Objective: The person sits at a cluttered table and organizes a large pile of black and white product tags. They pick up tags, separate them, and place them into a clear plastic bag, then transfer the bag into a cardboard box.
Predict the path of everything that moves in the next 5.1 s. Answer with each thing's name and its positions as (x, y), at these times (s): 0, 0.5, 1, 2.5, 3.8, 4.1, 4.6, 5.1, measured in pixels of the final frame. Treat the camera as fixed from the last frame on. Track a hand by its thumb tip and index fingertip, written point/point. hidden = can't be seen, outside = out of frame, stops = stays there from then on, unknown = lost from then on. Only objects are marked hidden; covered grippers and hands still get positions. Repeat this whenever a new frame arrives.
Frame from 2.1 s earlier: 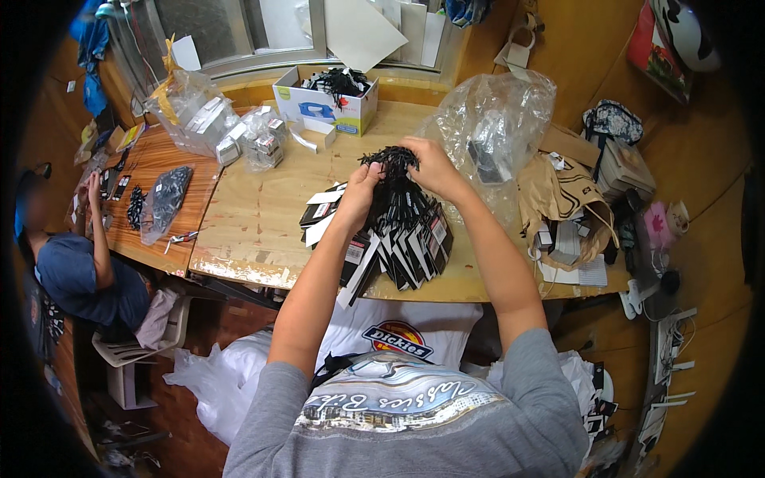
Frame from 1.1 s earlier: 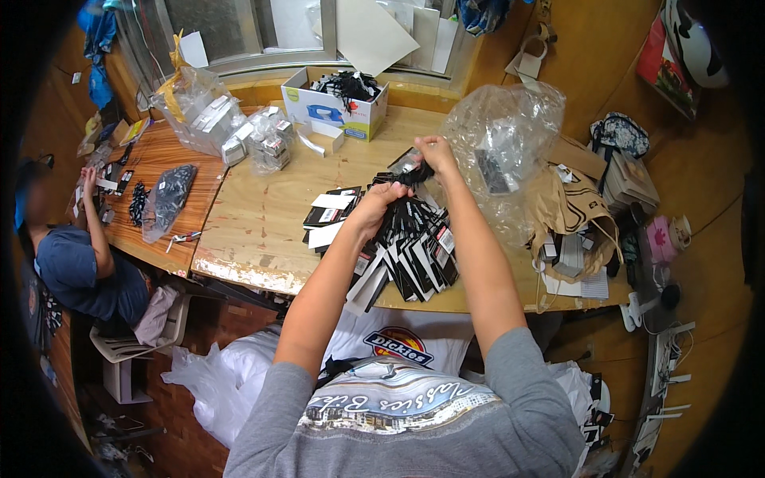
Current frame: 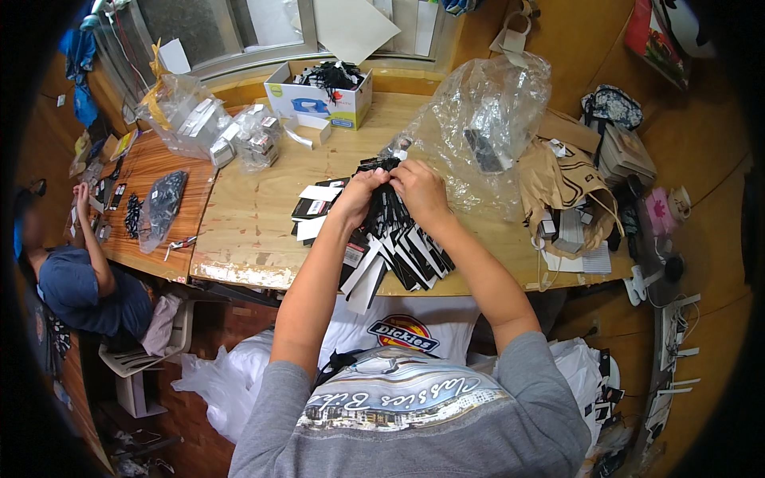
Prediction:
bundle of black and white tags with black strings: (387, 222) (391, 220) (395, 214) (406, 214) (404, 218) (404, 226) (406, 226) (402, 219)
thin rubber band: (409, 161) (403, 166) (415, 164) (422, 158) (427, 168) hidden hidden hidden
left hand: (385, 171)/(393, 178) (392, 173)/(400, 179) (380, 165)/(384, 181) (394, 171)/(398, 186) (401, 177)/(399, 191) (409, 179)/(407, 198) (392, 156)/(399, 169) (365, 149)/(368, 161)
right hand: (395, 180)/(398, 176) (411, 161)/(412, 159) (426, 154)/(427, 157) (431, 144)/(433, 146) (444, 170)/(435, 160) (453, 160)/(437, 132) (441, 167)/(423, 144) (443, 158)/(424, 141)

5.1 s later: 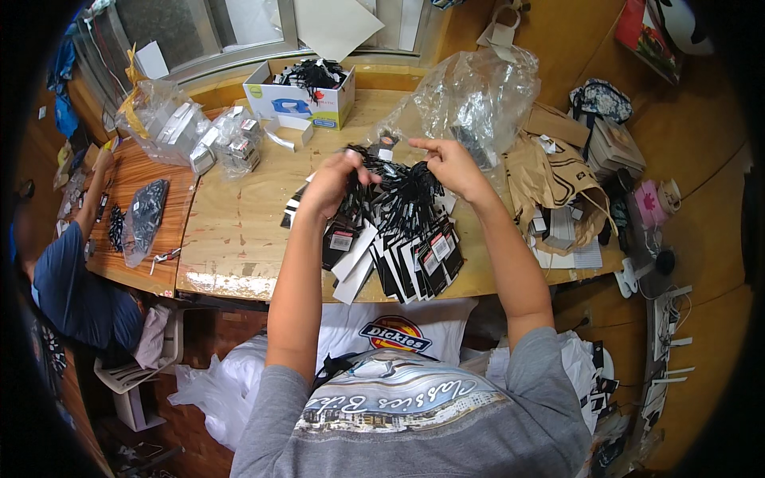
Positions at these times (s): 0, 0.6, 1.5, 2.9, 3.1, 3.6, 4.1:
left hand: (349, 152)/(353, 165) (408, 184)/(388, 172) (389, 172)/(367, 174) (376, 171)/(364, 167) (369, 169)/(361, 165) (385, 172)/(382, 171) (364, 166)/(370, 166)
right hand: (432, 160)/(411, 143) (423, 156)/(404, 143) (430, 211)/(426, 212) (433, 204)/(428, 202) (422, 215)/(417, 214) (399, 183)/(403, 166) (396, 153)/(398, 158)

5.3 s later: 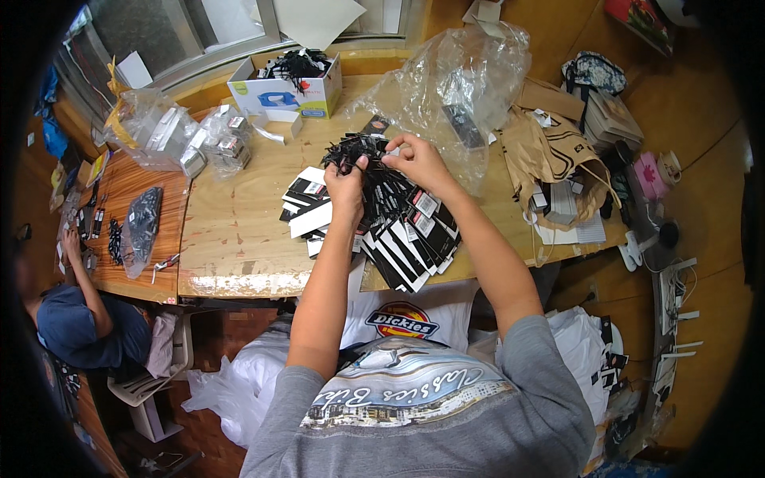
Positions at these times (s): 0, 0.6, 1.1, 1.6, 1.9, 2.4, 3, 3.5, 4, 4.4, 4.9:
bundle of black and white tags with black strings: (382, 208) (379, 213) (380, 212) (381, 214) (382, 213) (380, 213) (370, 215) (367, 217) (389, 213) (379, 216) (375, 214)
left hand: (367, 156)/(356, 155) (353, 167)/(351, 162) (359, 164)/(360, 160) (362, 161)/(362, 159) (358, 165)/(357, 161) (357, 165)/(357, 160) (356, 160)/(356, 158) (348, 164)/(342, 164) (313, 168)/(294, 175) (380, 166)/(367, 171) (355, 163)/(338, 168)
right hand: (387, 161)/(390, 157) (387, 171)/(392, 167) (379, 172)/(384, 165) (382, 143)/(378, 153) (398, 162)/(400, 169) (389, 163)/(382, 142) (362, 189)/(364, 156) (365, 184)/(361, 158) (391, 168)/(386, 147) (385, 173)/(380, 149) (393, 167)/(387, 154)

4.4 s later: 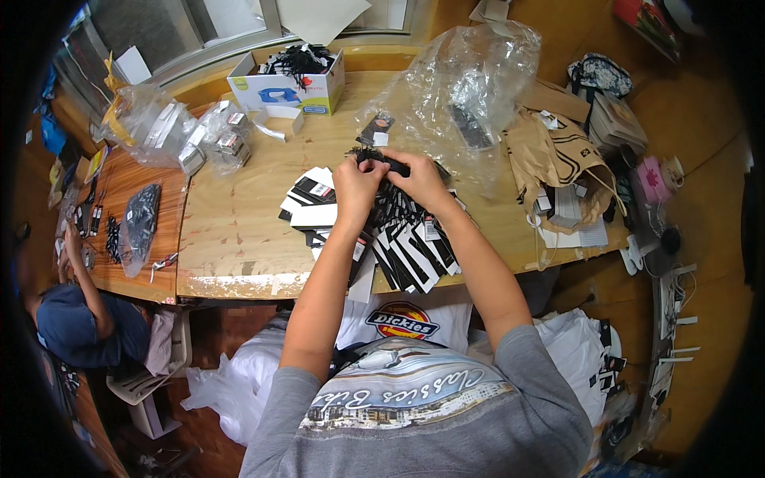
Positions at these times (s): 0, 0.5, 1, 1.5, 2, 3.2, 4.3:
bundle of black and white tags with black strings: (382, 217) (379, 216) (374, 216) (377, 213) (388, 211) (402, 207) (385, 219)
left hand: (383, 166)/(370, 171) (359, 163)/(341, 168) (355, 166)/(342, 171) (351, 169)/(330, 174) (350, 176)/(333, 179) (319, 168)/(310, 178) (397, 169)/(387, 161)
right hand: (389, 173)/(384, 149) (397, 167)/(391, 154) (398, 163)/(387, 154) (403, 163)/(396, 164) (422, 159)/(417, 154) (416, 144)/(415, 153) (378, 170)/(353, 142)

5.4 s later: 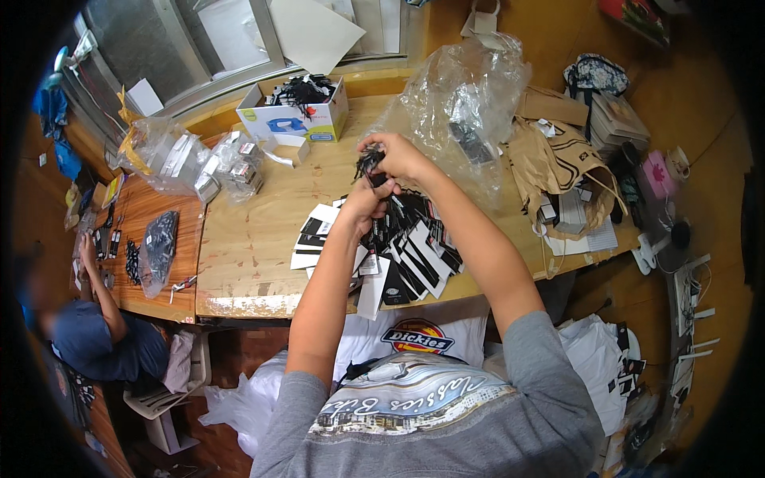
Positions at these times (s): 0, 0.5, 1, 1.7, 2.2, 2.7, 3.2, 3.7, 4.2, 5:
left hand: (395, 180)/(395, 182) (391, 176)/(389, 187) (386, 169)/(377, 177) (384, 166)/(377, 179) (392, 161)/(390, 174) (396, 163)/(389, 173) (391, 174)/(387, 167) (407, 193)/(406, 179) (403, 181)/(400, 169) (419, 153)/(411, 132)
right hand: (375, 169)/(361, 150) (419, 184)/(416, 176) (379, 192)/(378, 180) (374, 192)/(377, 185) (373, 193)/(376, 188) (375, 196)/(369, 175) (386, 203)/(370, 163) (386, 205)/(384, 172) (387, 202)/(380, 181) (380, 198)/(382, 208)

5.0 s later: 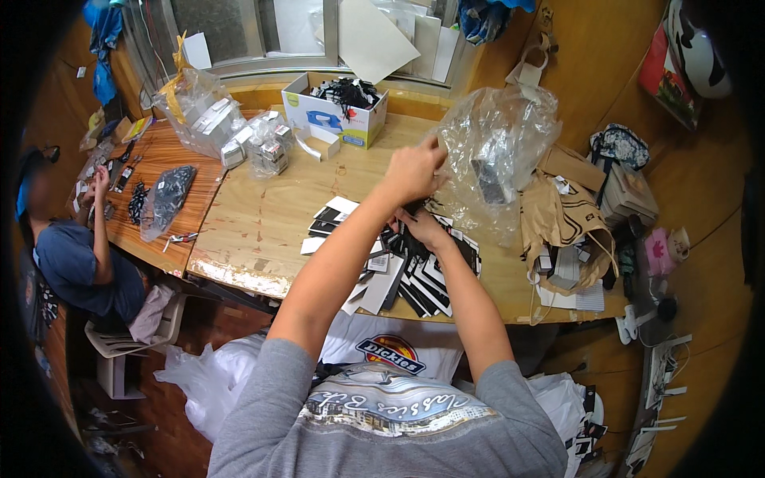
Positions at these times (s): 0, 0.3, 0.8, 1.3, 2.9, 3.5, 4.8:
bundle of black and white tags with black strings: (399, 256) (399, 250) (391, 248) (388, 246) (378, 246) (368, 245) (366, 251)
left hand: (442, 177)/(440, 156) (385, 159)/(372, 158) (403, 215)/(399, 209) (410, 216)/(398, 208) (397, 206)/(400, 209) (379, 193)/(380, 207) (360, 198)/(369, 205)
right hand: (396, 210)/(395, 219) (403, 199)/(397, 211) (404, 190)/(387, 195) (411, 183)/(392, 184) (388, 154)/(397, 155) (357, 157)/(359, 155) (368, 189)/(370, 184)

